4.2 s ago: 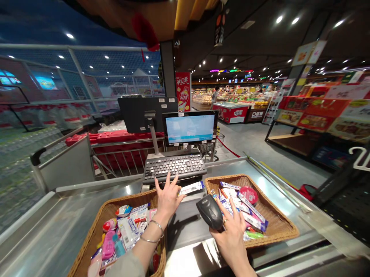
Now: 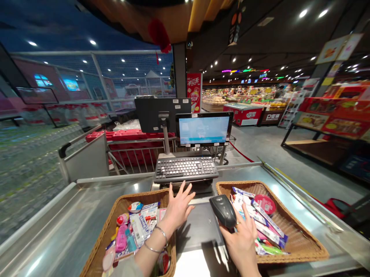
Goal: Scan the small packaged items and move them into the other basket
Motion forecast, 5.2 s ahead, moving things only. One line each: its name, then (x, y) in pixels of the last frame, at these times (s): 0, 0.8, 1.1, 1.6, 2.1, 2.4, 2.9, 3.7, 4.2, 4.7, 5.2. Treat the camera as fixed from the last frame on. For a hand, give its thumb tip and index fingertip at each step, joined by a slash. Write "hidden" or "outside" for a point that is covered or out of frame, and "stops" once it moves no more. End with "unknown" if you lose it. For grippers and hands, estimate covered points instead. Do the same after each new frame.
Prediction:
black barcode scanner: (223, 211) (193, 215) (184, 219) (178, 223) (178, 224) (180, 223) (181, 222) (187, 219) stops
blue and green candy tube: (130, 240) (130, 240) (130, 240) (130, 240) (130, 240) (128, 246) (126, 231) (137, 223) (138, 225) (138, 229) (139, 228)
left hand: (192, 205)/(196, 194) (168, 221)/(170, 208) (152, 230)/(153, 216) (126, 243)/(132, 227) (125, 249)/(133, 238) (129, 243)/(133, 239) (121, 233)/(119, 231) (131, 226)/(131, 234) (133, 225)/(133, 234) (136, 232)/(132, 233) (134, 237)/(139, 227)
right hand: (221, 221)/(226, 209) (193, 226)/(195, 215) (185, 230)/(185, 221) (179, 234)/(178, 223) (178, 236)/(178, 227) (180, 235)/(180, 225) (180, 234)/(181, 226) (188, 232)/(188, 220) stops

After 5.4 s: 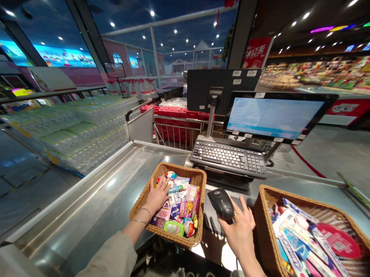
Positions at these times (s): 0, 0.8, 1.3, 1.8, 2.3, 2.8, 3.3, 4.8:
black barcode scanner: (221, 204) (225, 205) (228, 206) (236, 210) (244, 213) (248, 216) (249, 218) (303, 241)
blue and green candy tube: (174, 189) (175, 187) (190, 182) (204, 180) (214, 180) (218, 181) (220, 182) (251, 189)
left hand: (170, 195)/(173, 187) (169, 189)/(171, 187) (186, 186)/(187, 181) (201, 185)/(202, 178) (210, 186)/(211, 180) (216, 187)/(216, 181) (217, 188)/(217, 181) (254, 195)/(255, 187)
right hand: (221, 215)/(222, 207) (223, 215)/(225, 206) (227, 217)/(229, 207) (236, 221)/(237, 213) (242, 225)/(244, 216) (246, 228)/(248, 219) (246, 230)/(249, 218) (293, 246)/(309, 239)

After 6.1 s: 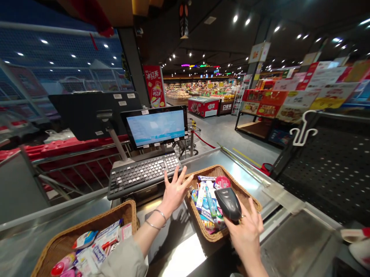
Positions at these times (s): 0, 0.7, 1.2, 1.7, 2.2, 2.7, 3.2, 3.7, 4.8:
black barcode scanner: (228, 204) (198, 203) (175, 210) (155, 221) (145, 231) (140, 232) (138, 229) (140, 229) (148, 228)
white and blue candy bar: hidden (96, 265) (96, 265) (96, 265) (96, 265) (96, 265) (96, 265) (96, 265) (88, 267)
left hand: (189, 188)/(194, 176) (166, 200)/(165, 185) (143, 218)/(140, 200) (123, 241)/(116, 222) outside/(86, 252) outside/(81, 261) outside/(92, 262) outside/(86, 271) (81, 273)/(72, 272)
right hand: (224, 214)/(231, 201) (195, 213)/(200, 200) (174, 220)/(177, 206) (155, 233)/(158, 218) (145, 243)/(147, 233) (139, 247)/(142, 236) (135, 242)/(140, 232) (136, 243)/(141, 232) (147, 241)/(150, 233)

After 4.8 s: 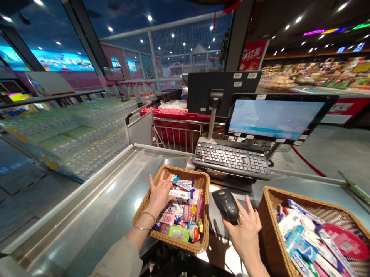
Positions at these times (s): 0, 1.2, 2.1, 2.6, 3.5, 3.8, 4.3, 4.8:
black barcode scanner: (226, 205) (224, 207) (229, 209) (232, 210) (247, 218) (251, 221) (254, 222) (256, 223)
white and blue candy bar: (180, 194) (172, 201) (190, 191) (202, 188) (223, 187) (229, 188) (233, 188) (235, 188)
left hand: (176, 194)/(173, 190) (166, 202)/(163, 200) (178, 192)/(178, 192) (190, 187)/(190, 190) (211, 186)/(209, 187) (215, 186)/(214, 187) (219, 185)/(219, 187) (220, 184)/(220, 185)
right hand: (225, 214)/(226, 210) (223, 217)/(224, 215) (229, 221)/(230, 216) (234, 223)/(233, 214) (251, 233)/(249, 221) (256, 236)/(254, 224) (260, 239)/(257, 224) (261, 238)/(258, 223)

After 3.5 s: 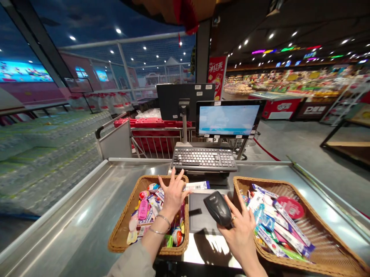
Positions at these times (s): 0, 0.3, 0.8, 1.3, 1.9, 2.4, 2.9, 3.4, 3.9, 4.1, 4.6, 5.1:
black barcode scanner: (218, 209) (221, 210) (224, 210) (225, 211) (231, 211) (243, 212) (256, 215) (276, 220) (298, 227) (306, 230) (302, 226) (267, 208)
white and blue candy bar: (197, 185) (201, 185) (205, 184) (206, 184) (210, 183) (221, 183) (232, 184) (246, 188) (256, 197) (261, 203) (265, 202) hidden
left hand: (186, 187)/(185, 188) (190, 186)/(189, 187) (193, 184)/(193, 186) (194, 183)/(194, 184) (199, 183)/(198, 183) (207, 181)/(206, 183) (218, 181)/(217, 183) (230, 184)/(230, 186) (241, 190)/(241, 189) (247, 195)/(246, 193) (248, 190)/(258, 179) (225, 187)/(222, 168)
right hand: (222, 221)/(220, 210) (226, 222)/(224, 212) (229, 223)/(226, 211) (230, 223)/(227, 210) (237, 222)/(233, 210) (247, 223)/(245, 209) (256, 225)/(260, 213) (269, 229)/(281, 216) (292, 235)/(303, 224) (298, 238)/(312, 227) (296, 233)/(309, 224) (263, 215)/(270, 205)

